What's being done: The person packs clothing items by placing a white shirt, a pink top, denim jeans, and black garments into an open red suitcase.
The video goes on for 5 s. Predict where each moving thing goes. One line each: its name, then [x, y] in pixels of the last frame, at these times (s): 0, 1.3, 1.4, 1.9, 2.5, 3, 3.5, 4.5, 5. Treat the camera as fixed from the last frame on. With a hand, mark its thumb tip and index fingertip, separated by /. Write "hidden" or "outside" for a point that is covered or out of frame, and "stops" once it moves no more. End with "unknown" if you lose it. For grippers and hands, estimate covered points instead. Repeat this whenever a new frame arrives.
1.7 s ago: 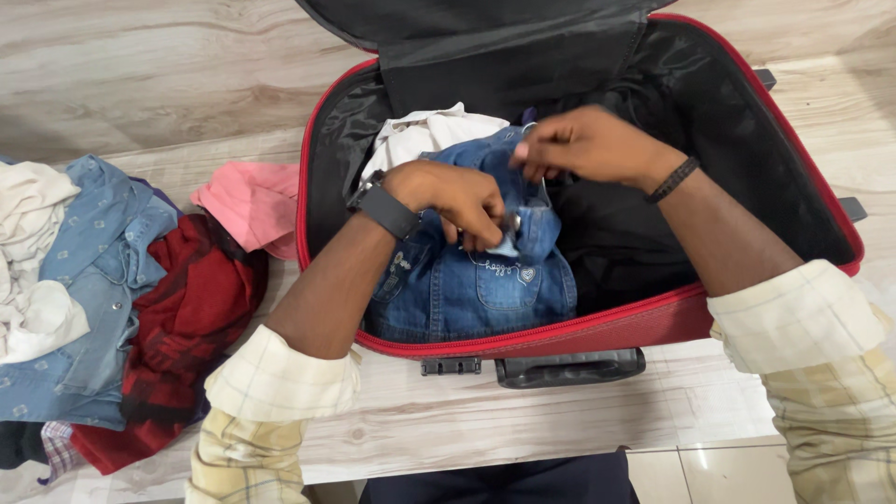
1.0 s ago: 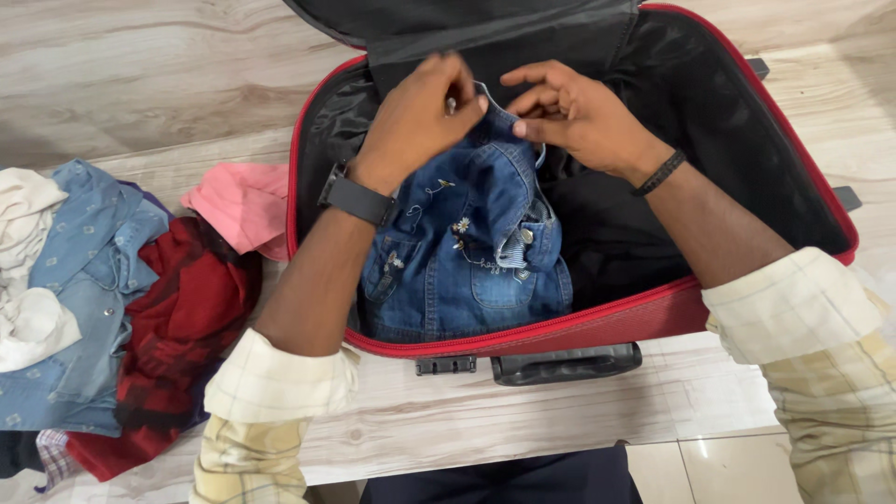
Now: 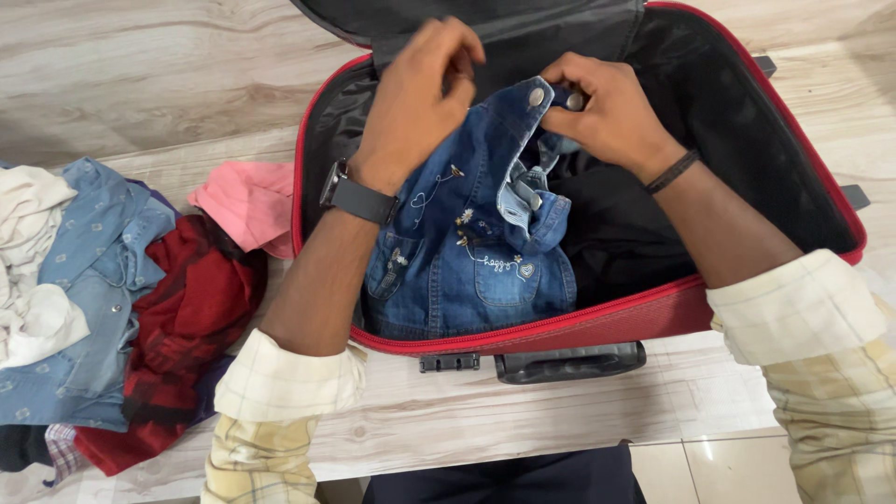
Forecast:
embroidered blue denim dungaree dress: [472, 228] [479, 235] [479, 236] [498, 223] [487, 183] [488, 189] [498, 202] [491, 214] [488, 218]
left hand: [465, 82]/[471, 57] [527, 110]/[510, 108] [528, 107]/[512, 104] [486, 177]/[504, 134] [451, 31]/[451, 17] [453, 29]/[434, 51] [496, 131]/[518, 94] [507, 113]/[507, 86] [520, 124]/[506, 109]
right hand: [539, 116]/[538, 92] [527, 123]/[540, 107] [528, 120]/[537, 103] [628, 49]/[609, 64] [562, 71]/[586, 52] [534, 126]/[546, 116] [604, 57]/[617, 36] [536, 134]/[536, 75] [528, 124]/[535, 107]

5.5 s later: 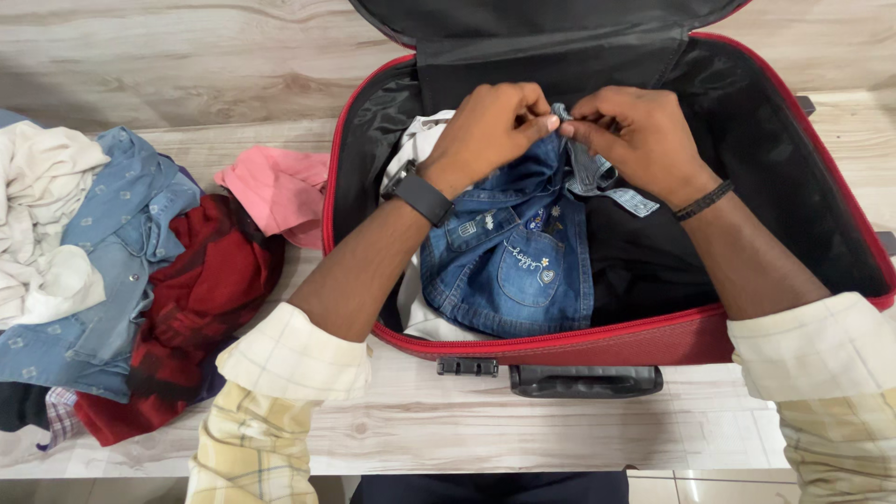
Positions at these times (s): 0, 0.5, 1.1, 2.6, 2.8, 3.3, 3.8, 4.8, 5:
left hand: [557, 124]/[546, 119] [555, 124]/[538, 110] [553, 137]/[564, 121] [543, 137]/[565, 117] [541, 138]/[570, 110] [555, 133]/[552, 118] [516, 84]/[508, 79] [501, 98]/[481, 105] [551, 127]/[546, 99]
right hand: [567, 132]/[573, 121] [574, 118]/[586, 112] [571, 142]/[575, 118] [575, 135]/[578, 121] [575, 134]/[581, 118] [581, 127]/[590, 111] [576, 131]/[566, 121] [587, 126]/[587, 113] [591, 109]/[588, 100]

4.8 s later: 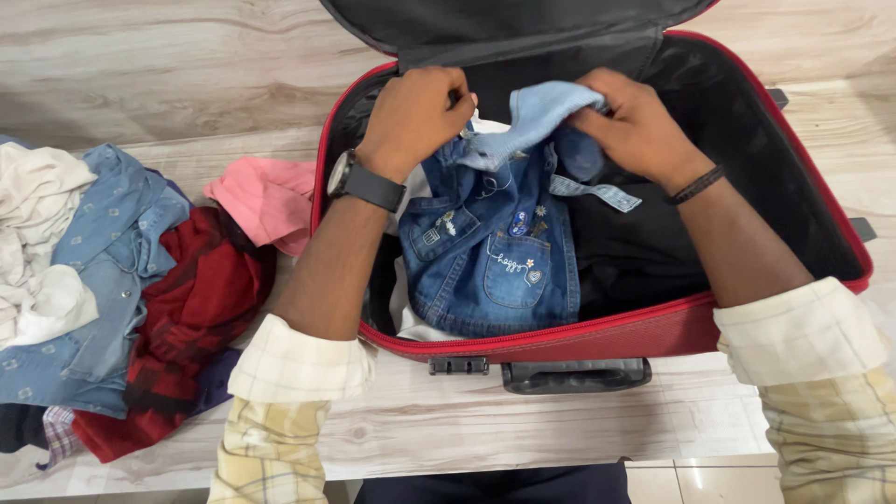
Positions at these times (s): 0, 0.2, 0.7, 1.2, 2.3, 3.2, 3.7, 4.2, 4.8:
embroidered blue denim dungaree dress: [496, 217] [498, 215] [501, 190] [508, 174] [472, 142] [486, 177] [518, 166] [564, 117] [479, 84]
left hand: [480, 101]/[461, 108] [529, 126]/[523, 100] [488, 43]/[518, 51] [476, 47]/[478, 59] [444, 41]/[470, 37] [443, 16]/[422, 38] [486, 98]/[480, 86] [557, 165]/[523, 23] [479, 105]/[467, 2]
right hand: [566, 124]/[565, 112] [568, 108]/[565, 99] [566, 108]/[571, 50] [558, 133]/[545, 124] [575, 106]/[618, 83] [546, 188]/[512, 161] [566, 150]/[550, 130] [566, 125]/[552, 101] [480, 87]/[459, 99]

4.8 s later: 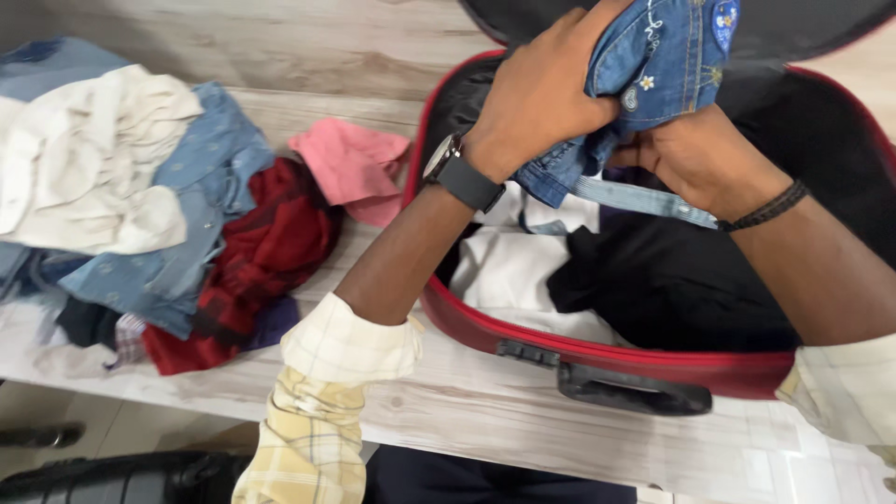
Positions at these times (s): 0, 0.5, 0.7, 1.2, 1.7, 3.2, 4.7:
embroidered blue denim dungaree dress: [651, 77] [227, 166] [213, 187] [265, 175] [274, 193] stops
black polo shirt with white trim: [686, 280] [686, 280] [686, 280] [686, 280] [715, 275] [687, 133] [671, 163]
left hand: [607, 103]/outside [243, 162]/[243, 119] [226, 195]/[223, 161] [279, 161]/[268, 154] [591, 161]/[574, 144] [594, 82]/outside outside
right hand: [615, 84]/[585, 93] [350, 220]/[338, 168] [368, 231]/[359, 200] [466, 190]/[456, 163] [675, 277]/[635, 223] [761, 82]/[769, 40] [782, 138]/[778, 121]

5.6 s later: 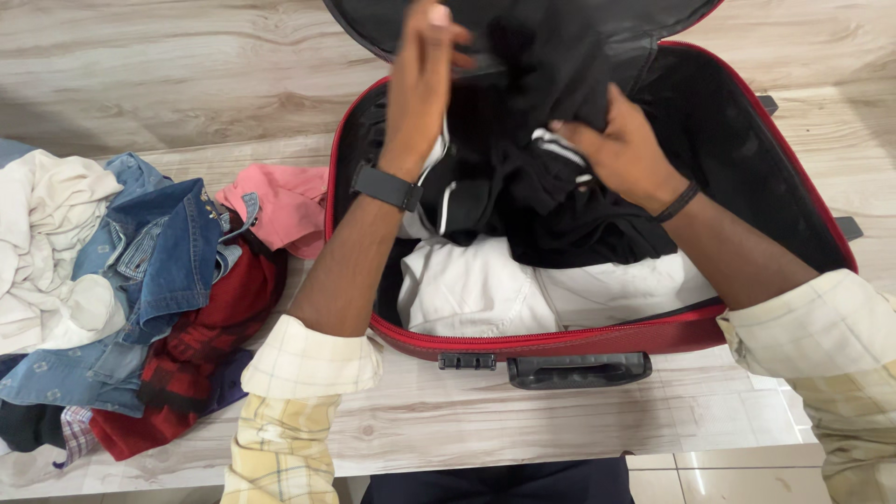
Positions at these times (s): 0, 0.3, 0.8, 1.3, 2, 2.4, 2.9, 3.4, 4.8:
black polo shirt with white trim: [539, 140] [557, 113] [548, 118] [535, 169] [536, 174] [539, 178] [537, 180] [550, 195] [544, 192]
left hand: [449, 27]/outside [407, 22]/[418, 19] [417, 29]/outside [466, 62]/[465, 33] [507, 100]/[529, 49] [494, 95]/[490, 42] [505, 99]/[505, 74] [557, 150]/[526, 140] [530, 117]/[518, 123]
right hand: [558, 134]/[563, 96] [655, 55]/[629, 36] [707, 25]/[657, 29] [600, 173]/[654, 169] [538, 152]/[554, 110] [549, 134]/[572, 118] [544, 135]/[571, 125] [551, 152]/[576, 141] [556, 153]/[553, 132]

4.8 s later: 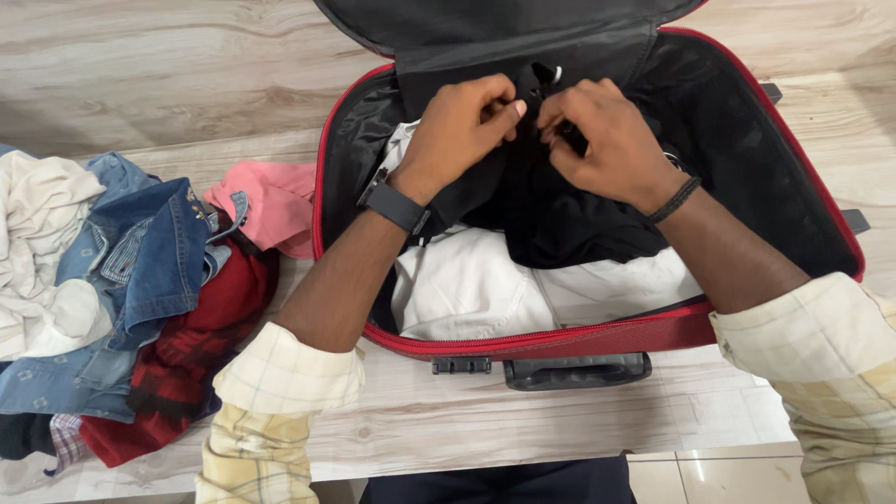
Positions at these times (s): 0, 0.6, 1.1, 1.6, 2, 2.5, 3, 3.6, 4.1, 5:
black polo shirt with white trim: [539, 185] [537, 182] [544, 188] [537, 183] [551, 175] [534, 146] [552, 131] [545, 123] [547, 147] [547, 174]
left hand: [523, 107]/[512, 114] [524, 95]/[514, 103] [528, 134]/[515, 129] [515, 96]/[496, 98] [504, 155]/[487, 95] [473, 62]/[478, 22] [459, 86]/[464, 32] [364, 21]/outside [395, 35]/[382, 32] [548, 143]/[548, 97]
right hand: [551, 144]/[547, 123] [534, 145]/[542, 121] [531, 155]/[546, 130] [540, 136]/[541, 117] [568, 84]/[577, 74] [582, 148]/[595, 79] [663, 43]/outside [631, 65]/[671, 62] [626, 122]/[637, 121] [547, 154]/[549, 99]

